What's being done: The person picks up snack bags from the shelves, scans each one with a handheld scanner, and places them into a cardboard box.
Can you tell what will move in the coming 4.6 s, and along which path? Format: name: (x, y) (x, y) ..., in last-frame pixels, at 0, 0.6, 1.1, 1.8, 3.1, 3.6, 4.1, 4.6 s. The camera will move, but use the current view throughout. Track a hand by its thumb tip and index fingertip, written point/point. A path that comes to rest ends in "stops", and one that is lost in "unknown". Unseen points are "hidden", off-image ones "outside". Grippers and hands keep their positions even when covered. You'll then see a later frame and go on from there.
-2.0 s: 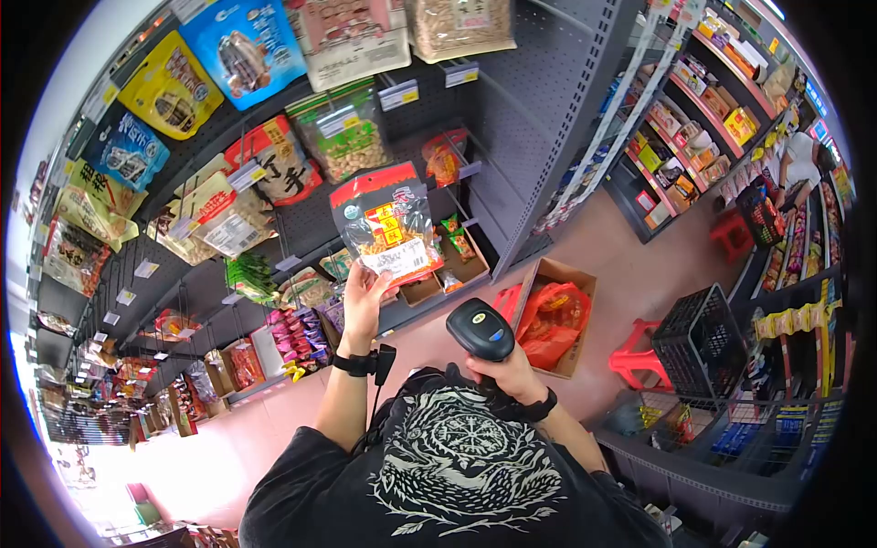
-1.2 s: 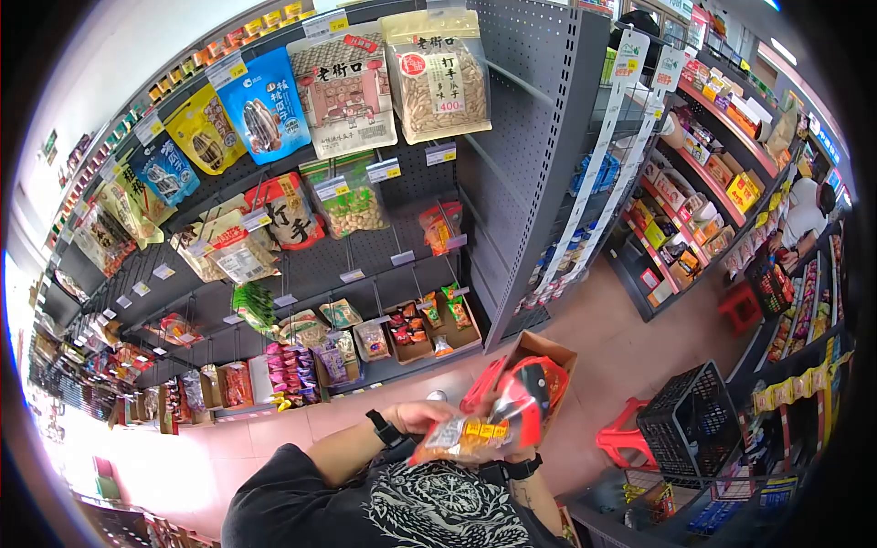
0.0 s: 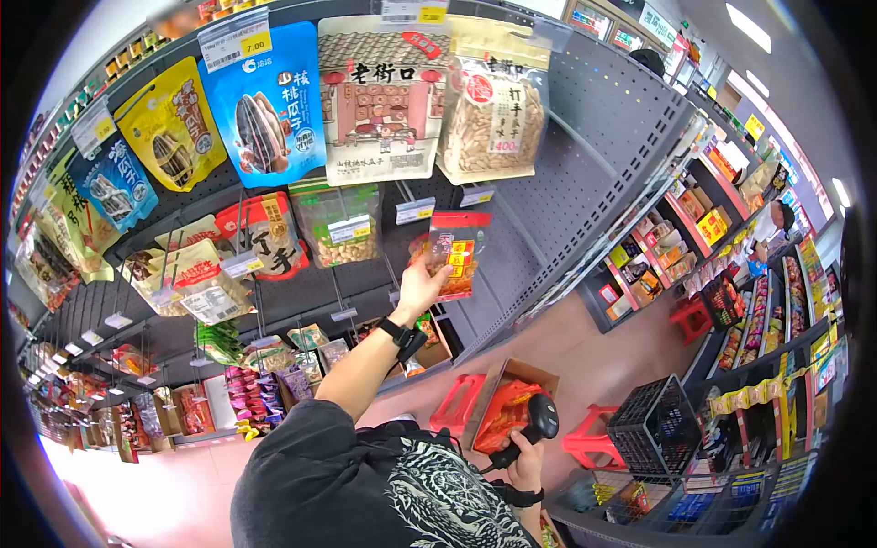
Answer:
black handheld barcode scanner: (539, 421) (520, 419) (520, 420) (521, 420) (579, 480) (593, 487) (596, 478) (607, 436)
red-topped snack bag with yellow label: (456, 253) (457, 232) (461, 237) (459, 235) (430, 194) stops
left hand: (446, 270)/(438, 261) (450, 240)/(444, 233) (453, 242)/(445, 239) (455, 239)/(446, 237) (513, 424)/(510, 421) (510, 381)/(500, 394) (498, 394)/(499, 392) (510, 399)/(509, 390)
right hand: (515, 433)/(520, 424) (495, 427)/(509, 417) (496, 425)/(510, 416) (497, 428)/(508, 420) (568, 484)/(567, 478) (583, 491)/(582, 491) (587, 483)/(585, 482) (593, 446)/(593, 444)

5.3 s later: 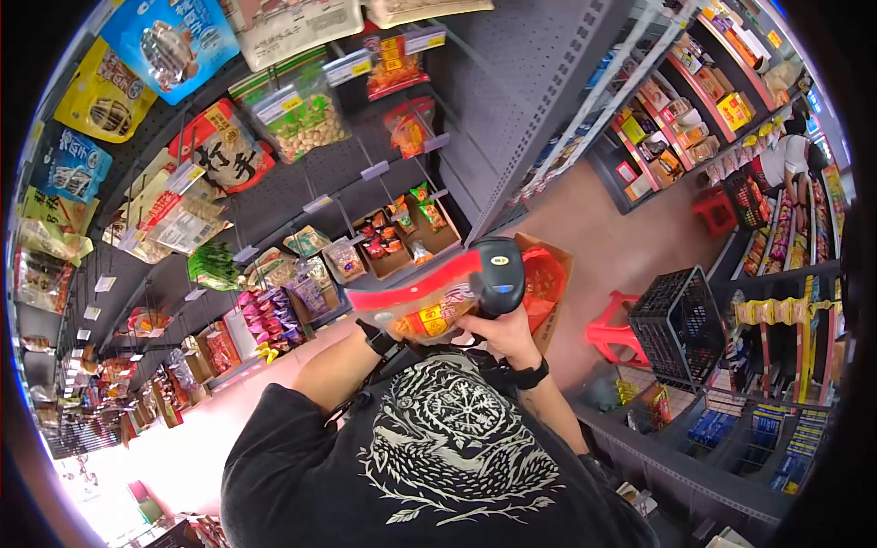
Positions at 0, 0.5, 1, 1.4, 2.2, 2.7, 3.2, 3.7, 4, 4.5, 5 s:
black handheld barcode scanner: (499, 275) (433, 265) (407, 308) (406, 308) (383, 281) (377, 267) (372, 264) (424, 248) (452, 252) (496, 275) (499, 291)
red-topped snack bag with yellow label: (422, 301) (334, 208) (348, 187) (359, 185) (342, 188) (343, 198) (336, 190) (364, 265) (393, 311) (404, 192) (412, 89)
left hand: (437, 284)/(470, 283) (327, 231)/(334, 221) (334, 205)/(342, 198) (348, 207)/(354, 196) (327, 203)/(336, 189) (327, 206)/(337, 196) (323, 205)/(328, 192) (345, 249)/(376, 246) (390, 292)/(418, 287) (384, 166)/(391, 161) (397, 71)/(401, 67)
right hand: (458, 323)/(468, 287) (403, 291)/(409, 284) (387, 341)/(396, 311) (386, 342)/(395, 317) (367, 316)/(374, 304) (358, 300)/(367, 296) (353, 295)/(363, 291) (389, 276)/(408, 242) (410, 277)/(427, 258) (452, 280)/(478, 270) (464, 301)/(486, 288)

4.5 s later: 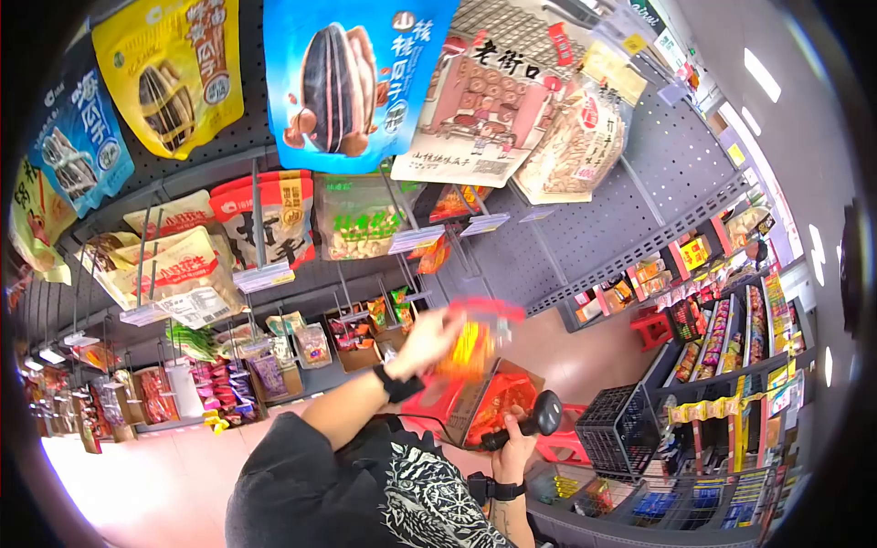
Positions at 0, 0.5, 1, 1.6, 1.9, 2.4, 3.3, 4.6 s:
black handheld barcode scanner: (541, 416) (532, 424) (532, 423) (530, 421) (530, 423) (541, 437) (562, 488) (581, 442)
red-topped snack bag with yellow label: (473, 340) (505, 248) (507, 249) (504, 247) (502, 245) (480, 203) (466, 199) (466, 199)
red-topped snack bag with yellow label: hidden hidden hidden hidden hidden hidden (480, 409) (520, 392)
left hand: (465, 316)/(465, 308) (502, 229)/(500, 222) (506, 229)/(504, 224) (507, 231)/(504, 225) (506, 229)/(503, 225) (478, 203)/(462, 191) (485, 418)/(464, 423) (519, 393)/(530, 388)
right hand: (505, 418)/(523, 410) (502, 431)/(518, 421) (503, 430)/(518, 419) (503, 429)/(517, 418) (503, 430)/(517, 419) (517, 442)/(527, 438) (550, 492)/(549, 490) (572, 457)/(568, 448)

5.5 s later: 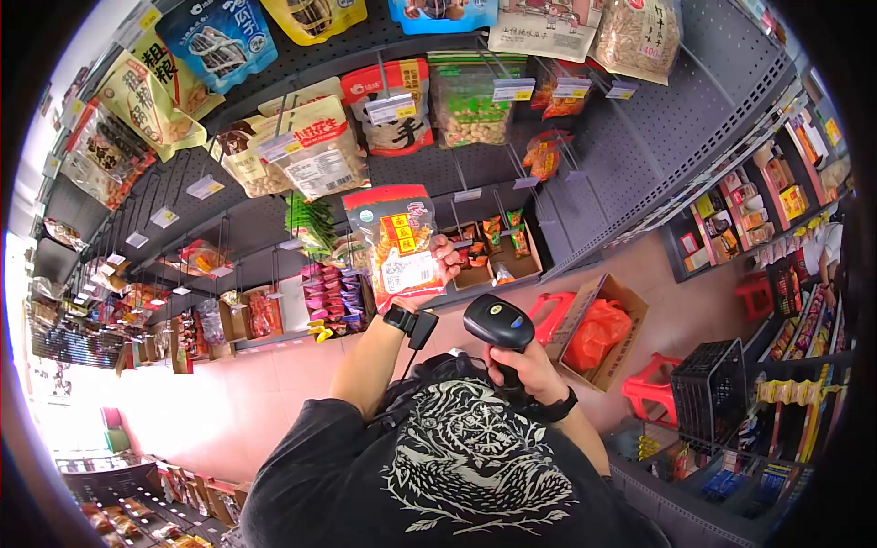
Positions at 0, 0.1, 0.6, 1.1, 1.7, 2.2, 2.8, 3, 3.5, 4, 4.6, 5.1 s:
black handheld barcode scanner: (499, 326) (499, 327) (577, 335) (653, 355) (609, 287) (608, 277) (610, 278) (610, 279) (609, 284) stops
red-topped snack bag with yellow label: (397, 242) (394, 243) (506, 257) (585, 159) (593, 130) (595, 125) (592, 120) (593, 123) (592, 123) (594, 125) (589, 115) (595, 119)
left hand: (425, 239)/(439, 244) (423, 239)/(438, 243) (494, 255)/(506, 253) (578, 159)/(561, 151) (588, 134)/(574, 123) (594, 124)/(580, 117) (594, 123)/(583, 109) (595, 126)/(582, 111) (592, 124)/(580, 111) (595, 128)/(580, 114) (588, 115)/(577, 111) (595, 116)/(586, 111)
right hand: (492, 352)/(489, 350) (492, 353)/(488, 352) (569, 361)/(561, 351) (647, 368)/(637, 354) (602, 298)/(595, 294) (598, 287)/(589, 288) (602, 287)/(590, 292) (602, 289)/(592, 292) stops

